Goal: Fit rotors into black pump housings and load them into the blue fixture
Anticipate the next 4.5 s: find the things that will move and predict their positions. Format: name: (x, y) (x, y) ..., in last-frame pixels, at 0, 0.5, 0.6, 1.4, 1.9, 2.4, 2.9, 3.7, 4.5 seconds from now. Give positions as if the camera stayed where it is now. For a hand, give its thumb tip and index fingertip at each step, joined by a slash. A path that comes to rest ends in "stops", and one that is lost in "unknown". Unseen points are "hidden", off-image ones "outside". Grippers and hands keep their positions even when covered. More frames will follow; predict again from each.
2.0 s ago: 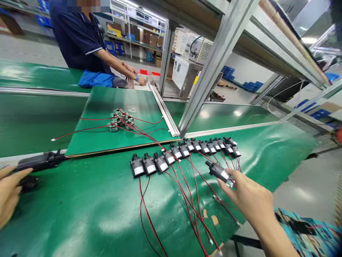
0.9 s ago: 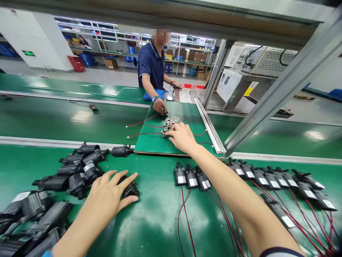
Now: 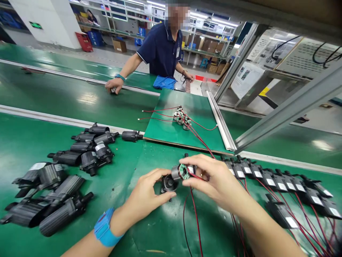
black pump housing: (168, 184) (170, 191) (170, 191) (170, 192) (270, 231) (276, 211) stops
black pump housing: (131, 136) (131, 136) (131, 136) (131, 136) (131, 136) (138, 142) (168, 183) (164, 184) (167, 189)
wired rotor with green circuit board: (181, 172) (176, 188) (176, 188) (173, 188) hidden hidden hidden hidden hidden
wired rotor with green circuit board: hidden hidden hidden hidden hidden hidden hidden (180, 117) (171, 186)
right hand: (184, 182)/(180, 163) (175, 203)/(172, 179) (175, 203)/(173, 182) (178, 188)/(176, 181) outside/(290, 239) (271, 219)/(290, 216) (190, 132)/(191, 128) (178, 118)/(178, 114) (174, 195)/(172, 178)

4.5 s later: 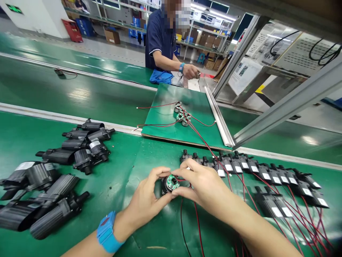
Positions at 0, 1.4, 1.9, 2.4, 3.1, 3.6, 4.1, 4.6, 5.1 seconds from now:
black pump housing: (167, 186) (250, 238) (301, 205) (298, 205) (293, 206) stops
black pump housing: (99, 150) hidden hidden (146, 170) (156, 179) (159, 183) (162, 190) (162, 188) (163, 195)
wired rotor with green circuit board: hidden hidden hidden hidden (179, 117) (169, 175) (165, 186) (161, 184) (165, 191)
right hand: (175, 191)/(173, 175) outside/(264, 236) (302, 208)/(312, 213) (281, 191)/(275, 180) (178, 118)/(181, 114) (170, 186)/(173, 164) (158, 203)/(174, 181) (161, 202)/(163, 183) (169, 210)/(163, 180)

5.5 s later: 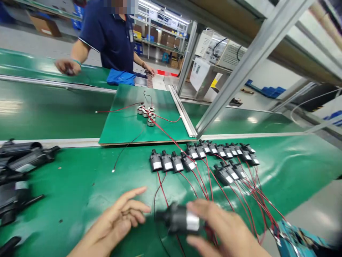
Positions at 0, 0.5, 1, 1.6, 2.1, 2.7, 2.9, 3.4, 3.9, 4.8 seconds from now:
black pump housing: (181, 219) (218, 180) hidden hidden hidden hidden hidden hidden (219, 179) (219, 179)
black pump housing: (15, 198) (15, 198) (59, 194) (104, 190) (119, 193) (118, 193) (119, 193) (121, 195) (128, 201) (124, 197)
wired rotor with green circuit board: hidden hidden hidden hidden hidden (135, 126) (134, 125) (129, 149) (131, 196) (125, 191)
left hand: (129, 219)/(144, 192) (134, 206)/(136, 193) (26, 190)/(11, 176) (113, 194)/(115, 172) (127, 198)/(126, 176) (127, 200)/(124, 174) (129, 201)/(123, 174) (131, 203)/(123, 178) (137, 207)/(125, 177) (127, 205)/(135, 197)
right hand: (195, 234)/(189, 208) (219, 189)/(228, 183) unknown

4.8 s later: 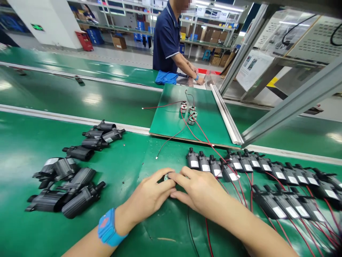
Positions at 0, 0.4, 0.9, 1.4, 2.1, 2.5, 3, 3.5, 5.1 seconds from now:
black pump housing: (168, 182) (188, 229) (267, 217) (273, 200) hidden hidden (263, 201) stops
black pump housing: (82, 201) (82, 201) (121, 190) (149, 182) (164, 176) (166, 176) (170, 188) (170, 189) hidden
wired rotor with green circuit board: hidden hidden hidden hidden (191, 119) (204, 115) (174, 184) (173, 186) hidden
left hand: (169, 190)/(176, 186) (169, 222)/(170, 190) unknown
right hand: (174, 196)/(170, 178) (218, 235)/(199, 222) (279, 229)/(289, 224) (267, 200)/(272, 190) (188, 113)/(196, 114) (211, 114)/(203, 110) (168, 197)/(177, 179) (166, 200)/(172, 180) outside

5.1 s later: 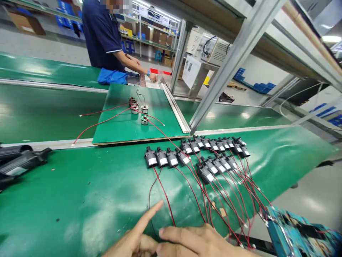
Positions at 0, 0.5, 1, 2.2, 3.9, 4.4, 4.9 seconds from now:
black pump housing: hidden hidden hidden (117, 196) (122, 194) (168, 243) (192, 189)
black pump housing: outside outside outside outside outside outside (81, 176)
wired rotor with green circuit board: (145, 120) (145, 120) (145, 120) (125, 192) (129, 189) hidden hidden
right hand: outside/(157, 249) (204, 188)/(210, 183) (194, 165)/(198, 159) (127, 206)/(125, 184) (148, 199)/(141, 180) (184, 238)/(179, 221) (191, 200)/(200, 198)

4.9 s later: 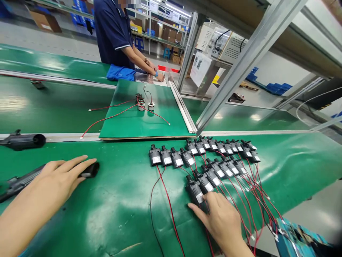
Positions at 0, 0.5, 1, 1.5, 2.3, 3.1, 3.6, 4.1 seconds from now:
black pump housing: (89, 169) (129, 182) (124, 184) (131, 194) (129, 195) (206, 209) (255, 166) (244, 156)
black pump housing: (22, 183) (22, 183) (22, 183) (22, 183) (22, 183) (22, 183) (85, 182) (123, 181)
wired rotor with green circuit board: (151, 107) (151, 107) (152, 108) (132, 188) (129, 194) hidden hidden hidden
left hand: (85, 173)/(96, 162) (129, 187)/(133, 170) (128, 192)/(130, 173) (137, 206)/(133, 173) (129, 205)/(140, 199) unknown
right hand: (195, 204)/(206, 203) (154, 122)/(157, 121) (148, 108)/(152, 104) (138, 194)/(120, 183) (129, 214)/(133, 194) (215, 227)/(211, 200) (257, 169)/(257, 166) (233, 154)/(230, 149)

